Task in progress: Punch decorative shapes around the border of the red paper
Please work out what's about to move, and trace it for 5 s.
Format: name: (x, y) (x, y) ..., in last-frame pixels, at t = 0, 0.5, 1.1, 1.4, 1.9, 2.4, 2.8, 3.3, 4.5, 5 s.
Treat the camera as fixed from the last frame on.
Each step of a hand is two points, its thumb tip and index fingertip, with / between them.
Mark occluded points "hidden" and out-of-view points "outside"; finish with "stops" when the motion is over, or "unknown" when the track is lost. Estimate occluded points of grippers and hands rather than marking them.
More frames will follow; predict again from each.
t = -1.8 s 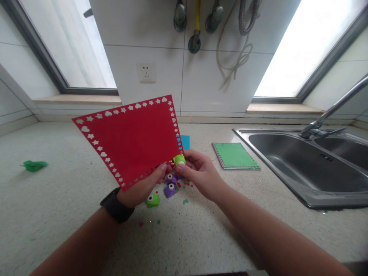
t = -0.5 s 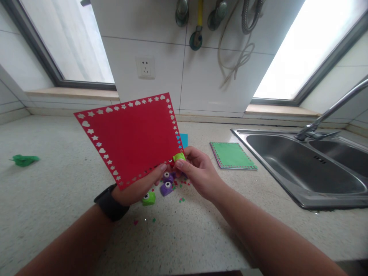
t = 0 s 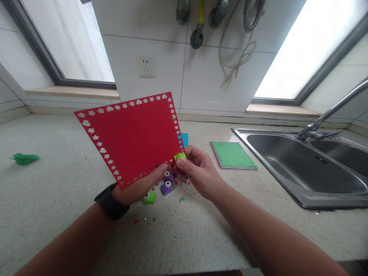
red paper with punched border: (137, 137) (137, 137) (135, 133) (136, 133) (140, 136) (160, 142) (176, 137) (196, 75) outside outside
green craft punch: (180, 159) (180, 158) (192, 146) (190, 159) (186, 188) stops
left hand: (165, 165)/(158, 177) (166, 164)/(158, 179) (162, 155)/(165, 169) (159, 156)/(163, 169) (158, 159)/(155, 176) (161, 174)/(158, 186) (128, 148)/(142, 147) (81, 181)/(94, 176) (67, 197)/(81, 185) (72, 196)/(87, 184)
right hand: (177, 161)/(181, 162) (178, 160)/(181, 161) (193, 144)/(191, 149) (183, 159)/(191, 162) (186, 190)/(193, 188) (186, 154)/(180, 157) (200, 141)/(190, 141) (234, 77)/(224, 89) outside outside/(227, 32)

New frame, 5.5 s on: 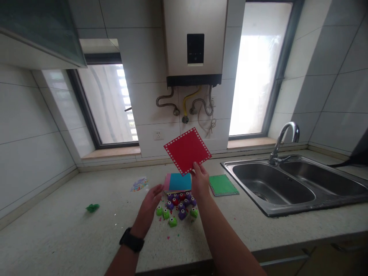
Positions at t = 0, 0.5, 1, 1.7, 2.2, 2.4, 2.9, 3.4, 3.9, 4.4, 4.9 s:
red paper with punched border: (187, 151) (180, 168) (179, 173) (188, 159) (190, 146) (189, 142) (186, 140) (188, 143) (188, 144) (185, 149) (215, 176)
left hand: (159, 195)/(161, 187) (174, 175)/(173, 170) (171, 176)/(171, 171) (152, 230)/(152, 222) stops
right hand: (195, 163)/(192, 162) (198, 173)/(195, 169) (193, 171)/(192, 171) (200, 159)/(199, 159) (200, 153)/(199, 152) (196, 153)/(196, 151) (192, 150)/(192, 149) (193, 153)/(193, 152) (193, 155)/(193, 153) (191, 159)/(191, 157) (224, 173)/(224, 173)

